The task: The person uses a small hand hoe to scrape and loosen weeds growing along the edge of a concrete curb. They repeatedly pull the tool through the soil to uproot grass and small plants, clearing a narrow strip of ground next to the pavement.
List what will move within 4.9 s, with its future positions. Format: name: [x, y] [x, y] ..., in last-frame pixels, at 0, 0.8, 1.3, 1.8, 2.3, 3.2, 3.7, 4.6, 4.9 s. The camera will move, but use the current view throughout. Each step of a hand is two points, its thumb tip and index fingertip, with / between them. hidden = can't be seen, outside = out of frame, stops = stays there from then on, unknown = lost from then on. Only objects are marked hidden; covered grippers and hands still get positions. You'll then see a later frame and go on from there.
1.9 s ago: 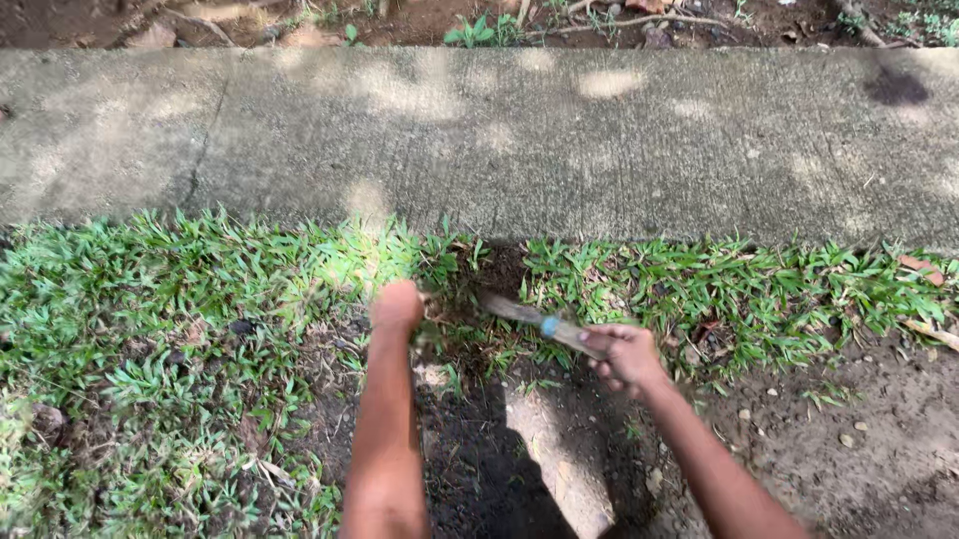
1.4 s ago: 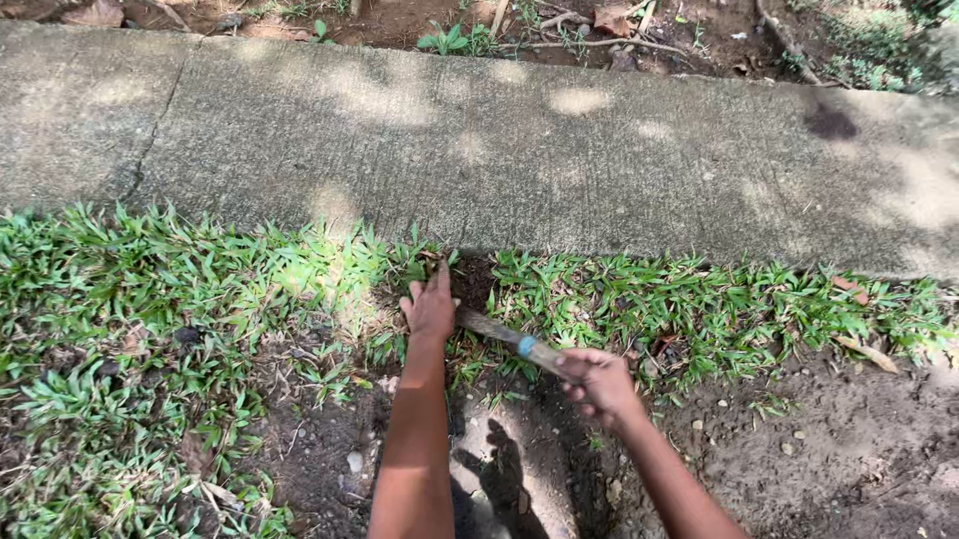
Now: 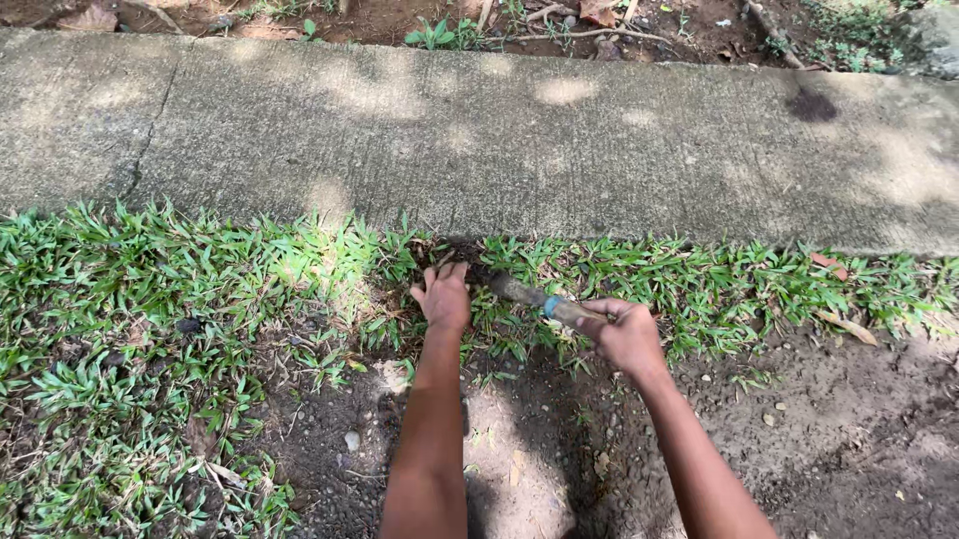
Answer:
wooden-handled weeding blade with blue band: [550, 305] [539, 309] [525, 301] [521, 318] [515, 317] [543, 281] [576, 316] [597, 327] [551, 317]
left hand: [459, 286]/[464, 266] [480, 296]/[475, 266] [477, 279]/[491, 253] [464, 281]/[462, 271] [466, 274]/[465, 281] [411, 265]/[405, 271] [466, 307]/[462, 279] [490, 302]/[500, 273] [485, 310]/[488, 276]
right hand: [579, 322]/[579, 311] [561, 333]/[569, 322] [546, 332]/[544, 309] [548, 337]/[545, 325] [540, 338]/[542, 319] [572, 293]/[571, 280] [604, 332]/[601, 322] [638, 346]/[633, 329] [580, 343]/[579, 328]

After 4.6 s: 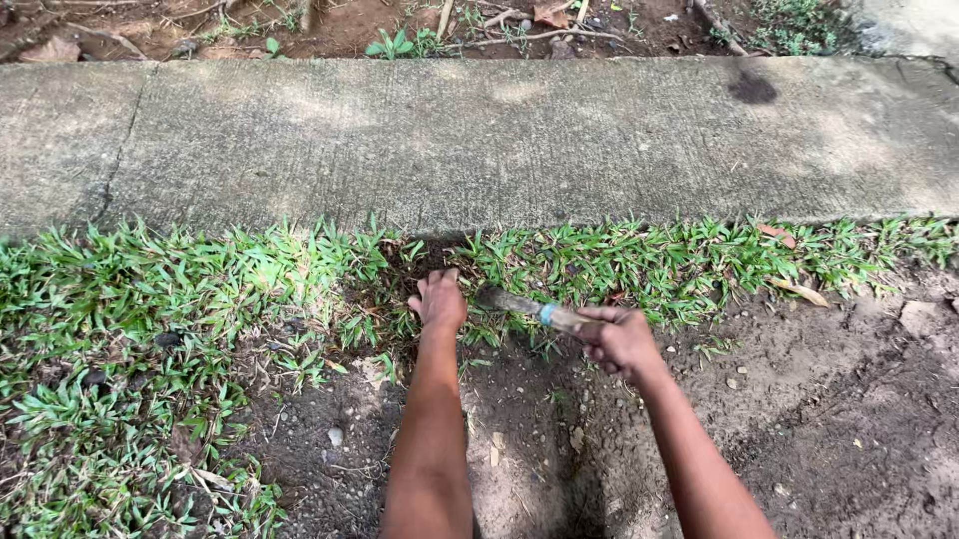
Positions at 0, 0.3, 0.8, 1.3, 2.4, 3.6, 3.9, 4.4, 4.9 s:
wooden-handled weeding blade with blue band: [547, 314] [507, 309] [526, 298] [551, 315] [525, 318] [518, 316] [523, 304] [528, 311] [540, 308]
left hand: [449, 301]/[458, 273] [446, 310]/[447, 277] [451, 306]/[455, 278] [468, 309]/[468, 281] [474, 310]/[469, 279] [468, 275]/[461, 260] [465, 277]/[461, 274] [459, 293]/[456, 293] [413, 294]/[408, 309]
right hand: [586, 328]/[582, 312] [536, 332]/[534, 317] [555, 318]/[555, 300] [573, 334]/[570, 327] [547, 345]/[540, 322] [537, 350]/[530, 326] [546, 331]/[540, 314] [557, 322]/[553, 310] [567, 322]/[565, 306]

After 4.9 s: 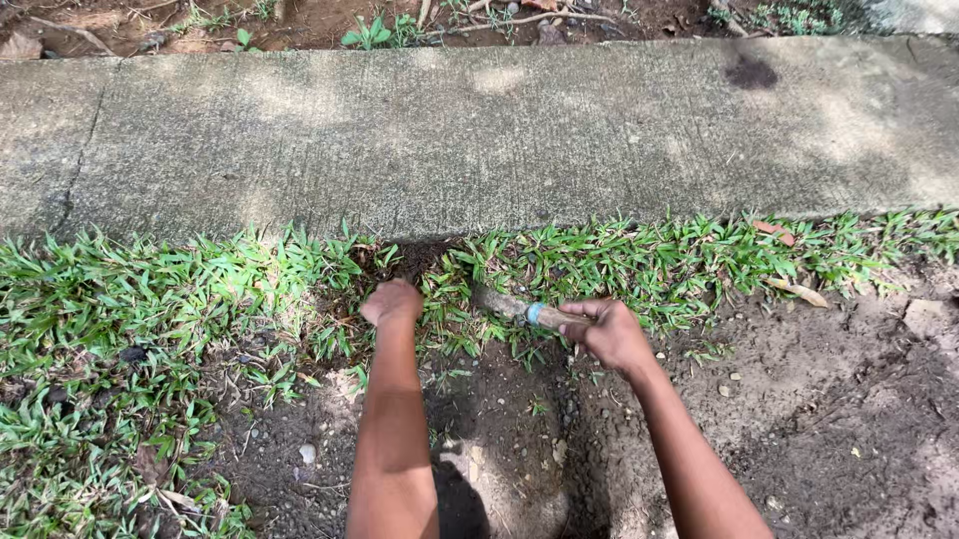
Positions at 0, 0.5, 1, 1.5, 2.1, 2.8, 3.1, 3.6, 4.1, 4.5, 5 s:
wooden-handled weeding blade with blue band: [535, 313] [517, 333] [518, 332] [494, 327] [501, 295] [537, 339] [531, 334] [480, 321] [505, 331] [495, 345] [476, 355]
left hand: [406, 295]/[400, 310] [463, 284]/[463, 270] [454, 287]/[454, 294] [425, 307]/[424, 306] [349, 272]/[344, 282] [458, 297]/[445, 285] [459, 290]/[453, 290] [443, 312]/[439, 308] [416, 298]/[416, 302] [449, 299]/[425, 280] [413, 303]/[410, 314]
right hand: [562, 329]/[560, 311] [547, 350]/[545, 339] [540, 347]/[542, 329] [530, 342]/[509, 328] [528, 305]/[529, 298] [575, 351]/[571, 341] [563, 352]/[561, 342] [504, 344]/[494, 329] [538, 350]/[531, 330] [525, 362]/[523, 350] [508, 379]/[505, 359]

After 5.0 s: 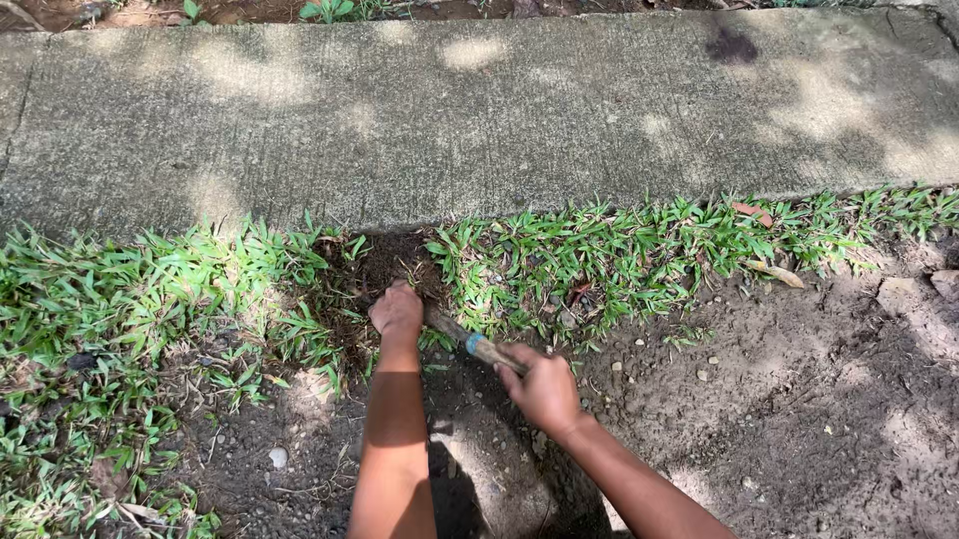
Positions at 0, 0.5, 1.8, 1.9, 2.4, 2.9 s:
wooden-handled weeding blade with blue band: [474, 343] [500, 324] [524, 321] [524, 325] [499, 326] [501, 315]
left hand: [405, 291]/[403, 303] [397, 292]/[403, 307] [431, 273]/[435, 272] [444, 278]/[446, 281] [455, 277]/[458, 283] [409, 290]/[409, 290]
right hand: [507, 365]/[503, 345] [531, 331]/[528, 322] [556, 327]/[556, 320] [560, 336]/[557, 328] [530, 352]/[523, 330] [538, 335]/[530, 313]

